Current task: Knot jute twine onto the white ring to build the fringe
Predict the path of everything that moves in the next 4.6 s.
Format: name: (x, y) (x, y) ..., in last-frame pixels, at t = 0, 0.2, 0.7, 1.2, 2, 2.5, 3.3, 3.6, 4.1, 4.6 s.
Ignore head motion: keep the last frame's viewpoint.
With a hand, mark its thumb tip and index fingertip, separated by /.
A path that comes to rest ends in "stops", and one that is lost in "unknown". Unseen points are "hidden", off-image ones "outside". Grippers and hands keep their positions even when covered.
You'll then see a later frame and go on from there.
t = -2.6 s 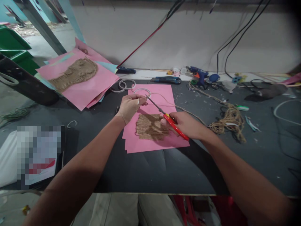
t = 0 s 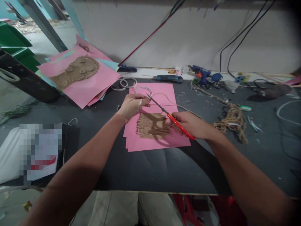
scissors with red and yellow handles: (169, 116) (169, 116) (168, 116) (170, 116) (170, 117) (171, 116) (166, 123) (164, 130) stops
long jute twine strand: (166, 97) (166, 97) (169, 107) (168, 107) (170, 106) (169, 106) (169, 106) stops
left hand: (150, 101)/(149, 103) (150, 100)/(149, 103) (150, 99)/(149, 102) (150, 100)/(149, 104) (151, 101)/(150, 103) (150, 101)/(149, 104) (150, 96)/(149, 98) (149, 96)/(148, 98) (148, 95)/(147, 98) (149, 96)/(148, 94)
right hand: (164, 122)/(172, 128) (164, 121)/(173, 128) (164, 122)/(174, 128) (164, 123)/(176, 127) (165, 124)/(176, 129) (167, 125)/(172, 128) (175, 129)/(174, 126) (175, 131)/(169, 129) (168, 118)/(173, 125) (166, 114)/(165, 111)

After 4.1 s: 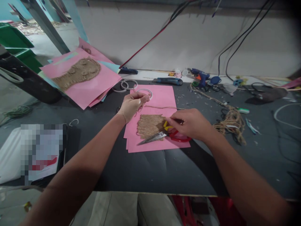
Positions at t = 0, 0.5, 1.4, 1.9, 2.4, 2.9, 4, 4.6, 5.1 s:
long jute twine strand: (169, 108) (166, 109) (170, 104) (170, 105) (169, 110) (169, 112) (175, 99) (165, 109) (162, 107)
short jute twine piece: (142, 107) (144, 106) (150, 107) (150, 107) (150, 107) (150, 107) (150, 107) hidden hidden
right hand: (168, 120)/(172, 126) (166, 115)/(165, 112) (175, 111)/(175, 106) (172, 110)/(171, 113) (173, 111)/(177, 112) (176, 112)/(173, 114) (179, 105)/(179, 105) (170, 112)/(169, 112) (172, 112)/(165, 112)

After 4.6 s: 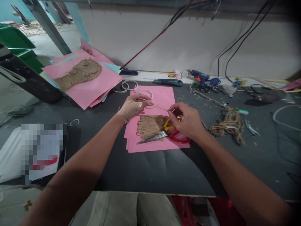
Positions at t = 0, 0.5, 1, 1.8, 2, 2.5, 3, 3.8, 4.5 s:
long jute twine strand: (165, 109) (162, 108) (159, 111) (158, 113) (158, 113) (156, 114) stops
left hand: (152, 101)/(150, 101) (153, 102)/(153, 100) (153, 101)/(153, 99) (154, 104)/(154, 103) (154, 104)/(154, 104) (154, 105)/(153, 107) (155, 111)/(154, 112) (155, 110)/(155, 108) (155, 112)/(154, 111)
right hand: (170, 113)/(169, 112) (172, 112)/(165, 113) (166, 119)/(160, 117) (164, 121)/(159, 121) (164, 121)/(158, 120) (163, 123)/(158, 122) (160, 122)/(155, 116) (159, 122)/(154, 113) (160, 121)/(155, 116)

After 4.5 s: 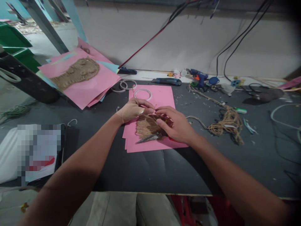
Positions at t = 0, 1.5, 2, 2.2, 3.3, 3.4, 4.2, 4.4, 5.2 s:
long jute twine strand: (153, 114) (159, 113) (160, 111) stops
right hand: (158, 121)/(154, 115) (159, 118)/(163, 116) (163, 113)/(161, 111) (163, 113)/(161, 111) (164, 112)/(166, 111) (164, 112)/(166, 111) (164, 112)/(161, 110) (164, 113)/(162, 111) (164, 113)/(163, 109)

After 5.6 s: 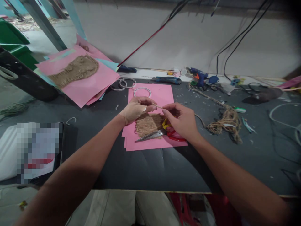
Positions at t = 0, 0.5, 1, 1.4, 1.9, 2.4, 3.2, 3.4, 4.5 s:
left hand: (158, 108)/(157, 106) (158, 107)/(156, 106) (157, 106)/(155, 107) (157, 104)/(154, 106) (156, 104)/(154, 107) (155, 102)/(153, 105) (157, 108)/(157, 104) (160, 114)/(162, 112) (159, 114)/(160, 114)

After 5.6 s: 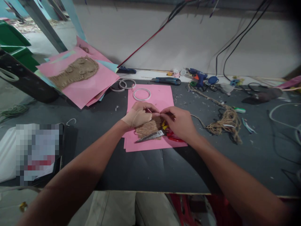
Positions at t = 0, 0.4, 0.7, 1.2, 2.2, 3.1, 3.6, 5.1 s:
scissors with red and yellow handles: (161, 133) (161, 133) (161, 133) (161, 133) (161, 133) (161, 133) (161, 133) (163, 122)
long jute twine strand: (159, 113) (159, 113) (159, 113) (159, 113) (165, 105) (169, 97) (168, 94) (169, 102)
left hand: (159, 115)/(159, 114) (159, 116)/(159, 115) (159, 115)/(160, 114) (158, 115)/(159, 115) (151, 108)/(152, 107) (141, 99)/(142, 100) (130, 89)/(129, 90) (146, 101)/(145, 102)
right hand: (162, 115)/(160, 115) (162, 115)/(160, 115) (162, 115)/(160, 115) (162, 115)/(160, 115) (177, 105)/(174, 105) (196, 99)/(195, 98) (207, 101)/(205, 100) (174, 127)/(170, 121)

